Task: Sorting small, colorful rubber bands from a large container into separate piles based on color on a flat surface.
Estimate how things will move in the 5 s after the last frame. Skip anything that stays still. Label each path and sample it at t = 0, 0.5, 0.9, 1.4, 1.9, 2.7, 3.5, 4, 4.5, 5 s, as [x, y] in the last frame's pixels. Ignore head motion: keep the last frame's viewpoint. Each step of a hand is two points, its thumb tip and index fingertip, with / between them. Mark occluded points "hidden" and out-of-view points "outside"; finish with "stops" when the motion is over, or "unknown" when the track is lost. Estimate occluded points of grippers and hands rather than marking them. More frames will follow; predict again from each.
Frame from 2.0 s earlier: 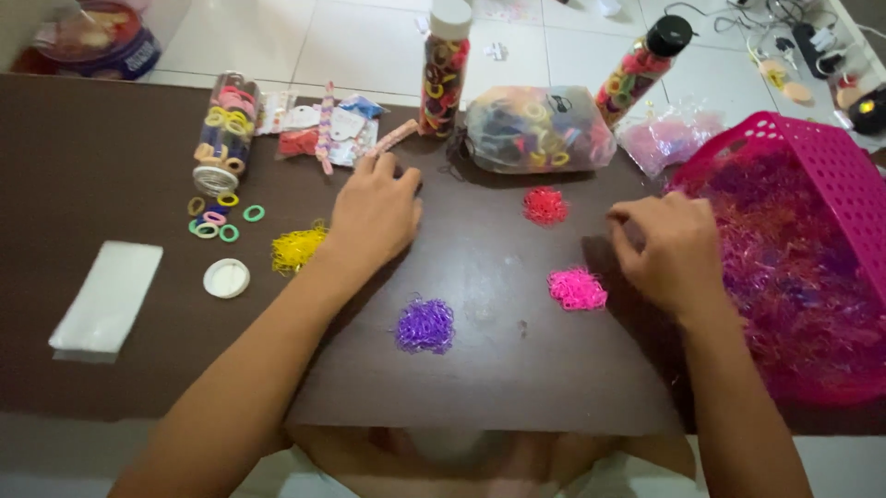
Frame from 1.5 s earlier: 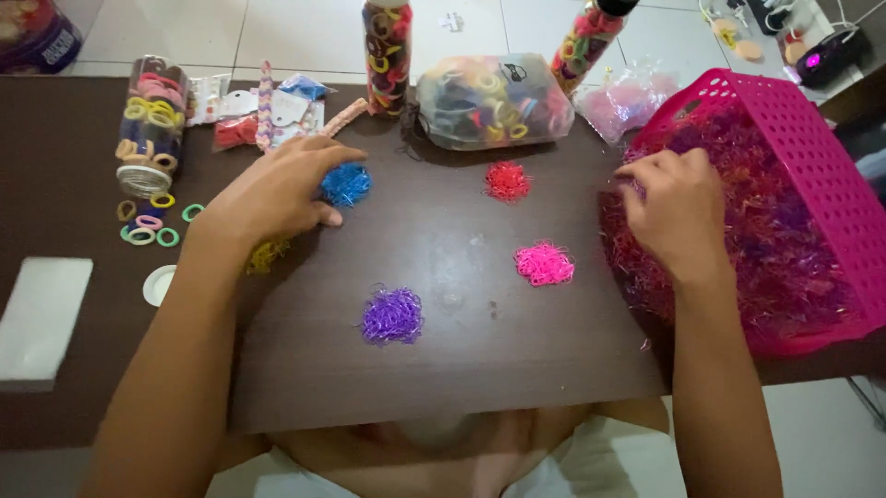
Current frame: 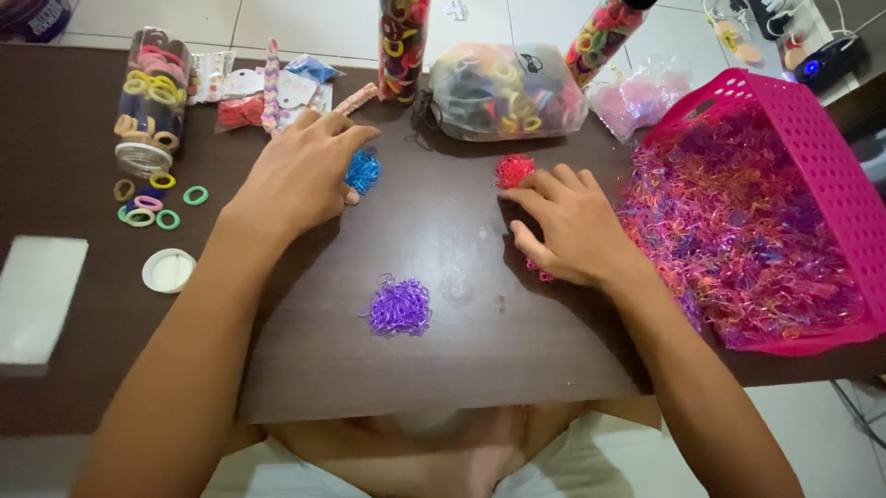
small pink rubber band: hidden hidden hidden hidden [623, 213] [563, 224] [569, 236] hidden hidden hidden
left hand: [353, 200]/[371, 135] [352, 201]/[370, 137] [347, 184]/[388, 138] [451, 240]/[449, 232] [446, 242]/[443, 218] stops
right hand: [511, 225]/[508, 200] [531, 200]/[522, 177] [668, 179]/[634, 168] [671, 183]/[657, 175] [626, 220]/[628, 215] [600, 222]/[590, 212] [592, 267]/[576, 237] [562, 294]/[538, 217] [542, 270]/[531, 234] [578, 276]/[551, 232]

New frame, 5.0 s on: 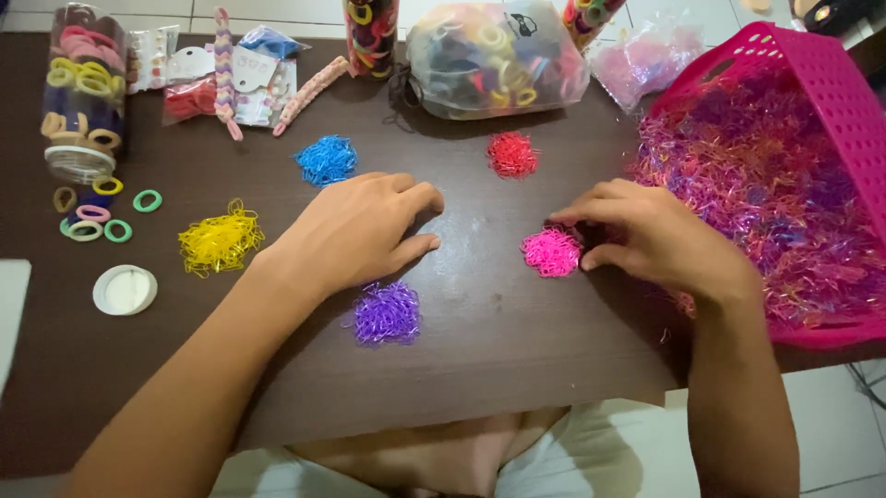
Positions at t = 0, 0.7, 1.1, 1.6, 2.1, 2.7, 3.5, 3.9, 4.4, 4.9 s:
small purple rubber band: hidden hidden hidden hidden hidden hidden [621, 172] [527, 213] [487, 262] [406, 280]
left hand: [434, 243]/[427, 213] [437, 241]/[432, 211] [435, 238]/[426, 213] [435, 242]/[432, 210] [435, 243]/[431, 211] [435, 243]/[429, 212] [434, 242]/[430, 211] [442, 246]/[435, 214] [480, 264]/[479, 258] [398, 281]/[393, 292]
right hand: [581, 271]/[551, 223] [513, 278]/[504, 243] [505, 249]/[510, 250] [642, 148]/[637, 140] [623, 186]/[632, 169] [624, 181]/[638, 171] [620, 174]/[648, 168] [526, 216]/[532, 209] [495, 259]/[494, 255] [684, 139]/[666, 135]

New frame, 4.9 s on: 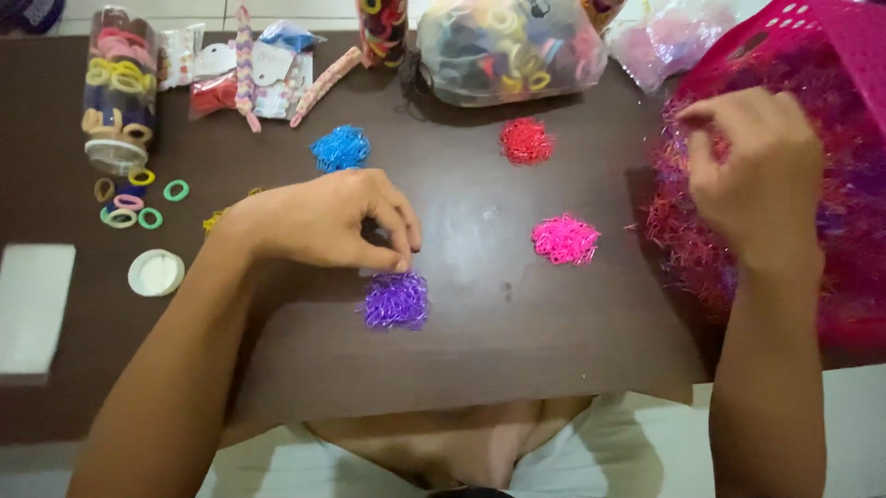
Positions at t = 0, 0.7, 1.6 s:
right hand: [703, 119]/[684, 116] [707, 153]/[698, 136] [676, 147]/[673, 127]

